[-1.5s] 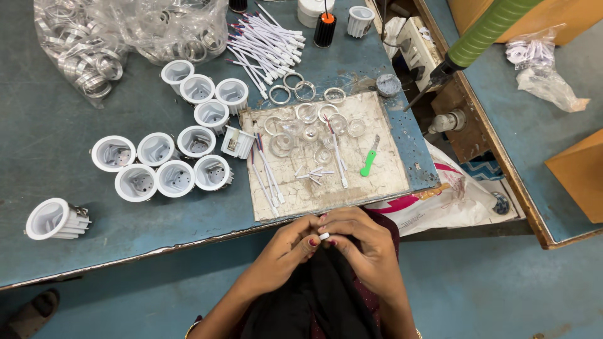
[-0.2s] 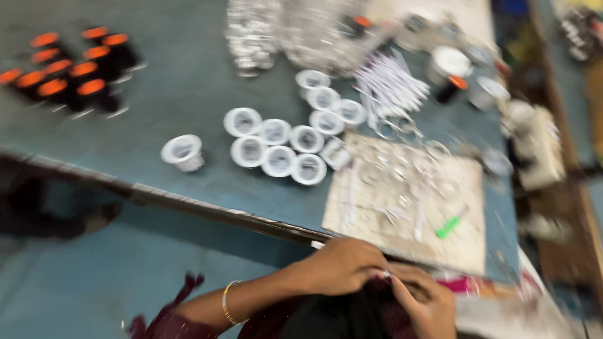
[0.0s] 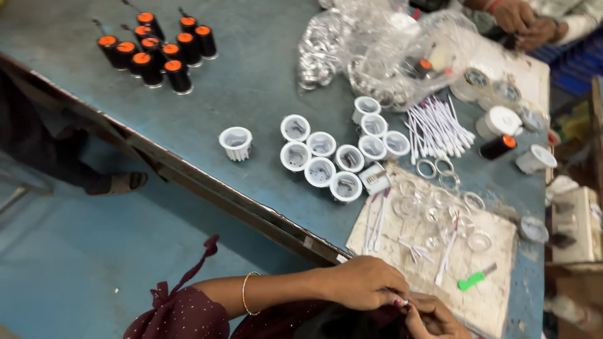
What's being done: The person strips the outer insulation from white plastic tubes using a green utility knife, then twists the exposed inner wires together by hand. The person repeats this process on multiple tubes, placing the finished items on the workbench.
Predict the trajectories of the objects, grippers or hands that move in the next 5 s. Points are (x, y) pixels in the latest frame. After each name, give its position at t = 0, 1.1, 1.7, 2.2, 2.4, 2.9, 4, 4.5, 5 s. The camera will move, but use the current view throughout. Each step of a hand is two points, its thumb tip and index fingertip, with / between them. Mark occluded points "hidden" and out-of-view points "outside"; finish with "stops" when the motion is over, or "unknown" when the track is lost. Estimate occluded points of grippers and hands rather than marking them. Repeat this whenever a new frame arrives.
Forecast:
white cable with connector: (399, 301) (390, 276) (397, 280) (371, 283) (351, 268) (346, 244) (378, 282) (376, 283) (365, 280)
left hand: (397, 307)/(403, 303) (402, 292)/(405, 289) (401, 292)/(406, 287) (377, 289)/(378, 287) (357, 269)/(355, 272) (358, 244)/(363, 246) (391, 289)/(397, 286) (386, 290)/(392, 286) (385, 285)/(381, 283)
right hand: (412, 310)/(410, 303) (422, 291)/(416, 288) (423, 292)/(417, 288) (390, 291)/(398, 292) (467, 295)/(468, 291) (433, 260)/(429, 248) (404, 302)/(404, 290) (403, 303)/(406, 290) (393, 299)/(398, 290)

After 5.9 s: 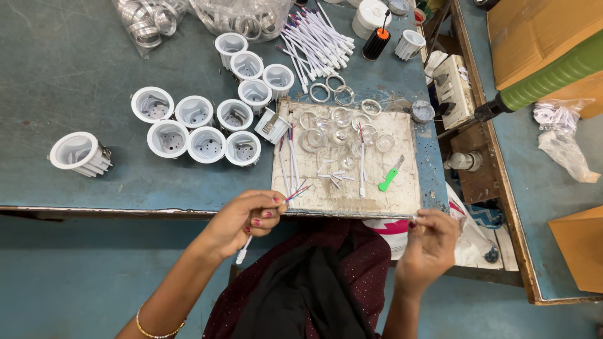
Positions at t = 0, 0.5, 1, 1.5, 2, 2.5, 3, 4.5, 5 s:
white cable with connector: (259, 226) (284, 211) (298, 171) stops
white cable with connector: (362, 165) (362, 165) (362, 165) (362, 165) (362, 165) (362, 165) (362, 165) (372, 160) (362, 177)
white cable with connector: hidden hidden hidden hidden hidden hidden hidden (326, 102) (333, 168)
left hand: (278, 204)/(282, 214) (286, 186)/(296, 186) (224, 137)/(232, 136) (255, 85)/(263, 81) (308, 71)/(303, 64) (300, 79)/(294, 78) (296, 67)/(291, 67) (306, 117)/(312, 119) (332, 199)/(335, 194)
right hand: (408, 218)/(413, 217) (329, 197)/(329, 188) (299, 214)/(296, 219) (322, 176)/(321, 172) (327, 181)/(328, 180) (325, 181)/(326, 179) (345, 187)/(343, 183) (361, 200)/(360, 190) (341, 224)/(344, 210)

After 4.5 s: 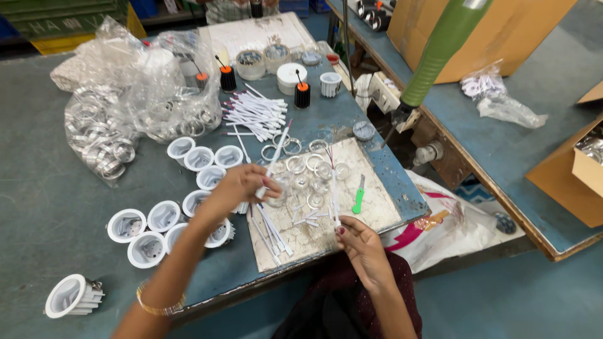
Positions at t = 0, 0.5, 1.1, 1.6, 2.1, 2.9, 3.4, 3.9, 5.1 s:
white cable with connector: (334, 191) (326, 211) (310, 217) (309, 218) (308, 218) (298, 223) (312, 228) (319, 225) (302, 244)
white cable with connector: (274, 160) (299, 213) (303, 218) (303, 219) (305, 219) (292, 223) (307, 229) (314, 227) (299, 247)
left hand: (262, 180)/(269, 179) (309, 242)/(311, 236) (314, 248)/(324, 238) (313, 248)/(325, 240) (312, 247)/(324, 239) (300, 255)/(309, 250) (310, 256)/(323, 252) (318, 255)/(331, 250) (295, 232)/(309, 227)
right hand: (342, 230)/(338, 221) (327, 262)/(326, 247) (328, 265)/(324, 254) (329, 264)/(322, 258) (326, 267)/(317, 261) (307, 275)/(295, 275) (317, 280)/(305, 277) (325, 282)/(311, 277) (316, 289)/(303, 291)

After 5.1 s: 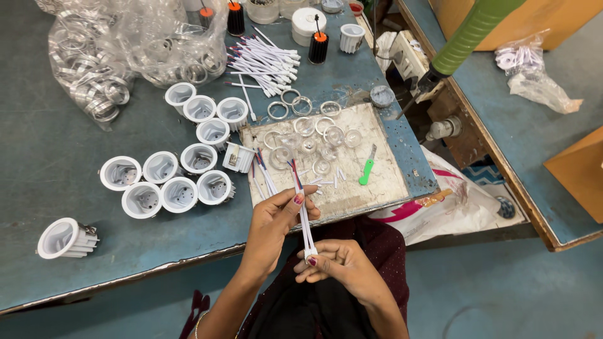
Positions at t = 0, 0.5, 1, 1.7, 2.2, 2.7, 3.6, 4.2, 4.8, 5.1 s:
white cable with connector: (304, 212) (304, 216) (303, 219) (297, 221) (300, 224) (312, 211) (396, 188) (395, 189) (346, 187) (336, 189)
white cable with connector: (301, 214) (300, 218) (299, 221) (293, 222) (296, 224) (306, 211) (341, 144) stops
white cable with connector: (246, 96) (246, 96) (246, 96) (246, 96) (246, 96) (246, 96) (246, 96) (274, 129) (312, 173) (323, 187)
left hand: (299, 198)/(314, 194) (298, 200)/(314, 194) (300, 204)/(315, 198) (291, 204)/(308, 210) (288, 205)/(314, 206) (305, 204)/(320, 197) (275, 88)/(265, 86) (246, 73)/(245, 76) (303, 188)/(305, 188) (319, 204)/(323, 203)
right hand: (313, 256)/(300, 256) (314, 259)/(300, 259) (310, 262)/(297, 261) (304, 262)/(293, 266) (304, 262)/(293, 266) (315, 257)/(302, 256) (384, 222)/(373, 216) (385, 225)/(373, 219) (342, 229)/(328, 224) (331, 231)/(318, 226)

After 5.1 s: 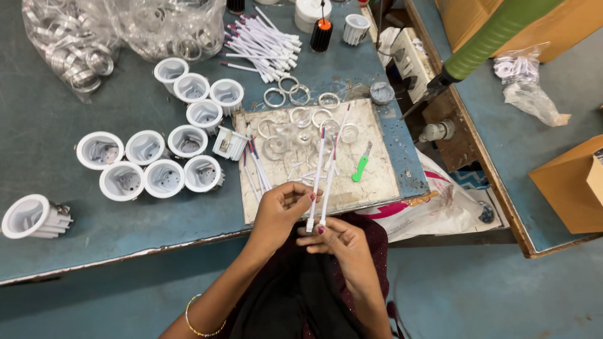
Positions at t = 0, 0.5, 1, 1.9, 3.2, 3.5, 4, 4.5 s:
white cable with connector: (329, 184) (324, 191) (317, 190) (318, 188) (302, 200) (300, 204) stops
white cable with connector: (317, 181) (310, 189) (306, 188) (311, 187) (297, 201) (295, 205) stops
left hand: (311, 198)/(315, 197) (312, 207)/(324, 206) (310, 206)/(323, 204) (311, 206)/(325, 204) (298, 185)/(309, 176) (296, 189)/(309, 182) (293, 191)/(309, 191) (280, 185)/(309, 191)
right hand: (321, 226)/(308, 220) (317, 232)/(304, 227) (315, 238)/(302, 231) (315, 240)/(302, 235) (305, 245)/(293, 243) (303, 247)/(292, 244) (299, 248)/(287, 247) (300, 246)/(287, 247)

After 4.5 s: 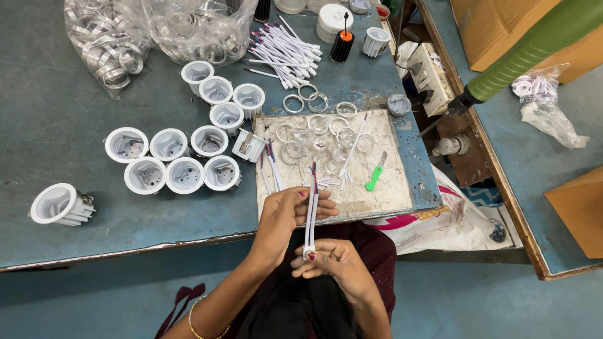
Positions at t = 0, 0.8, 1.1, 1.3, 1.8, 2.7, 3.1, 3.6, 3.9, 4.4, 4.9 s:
white cable with connector: (314, 213) (374, 204) (398, 200) (399, 198) (405, 199) (353, 212) (322, 221) (330, 214) (324, 213) (322, 212) (314, 217)
white cable with connector: (309, 213) (342, 177) (366, 161) stops
white cable with connector: hidden hidden hidden hidden hidden (314, 231) (306, 241) (315, 211) (319, 212) (317, 211) (310, 217)
left hand: (297, 189)/(325, 197) (348, 159)/(347, 163) (361, 119)/(349, 117) (307, 64)/(300, 60) (285, 51)/(284, 50) (303, 235)/(308, 235) (290, 249)/(293, 246) (316, 219)/(318, 200) (319, 235)/(333, 230) (321, 233)/(335, 233) (313, 211)/(327, 204)
right hand: (311, 251)/(298, 251) (362, 232)/(350, 224) (382, 233)/(368, 226) (383, 232)/(370, 225) (390, 230)/(376, 223) (349, 256)/(335, 248) (325, 266)/(311, 262) (325, 258)/(312, 256) (318, 262)/(305, 263) (321, 261)/(307, 262) (316, 262)/(303, 258)

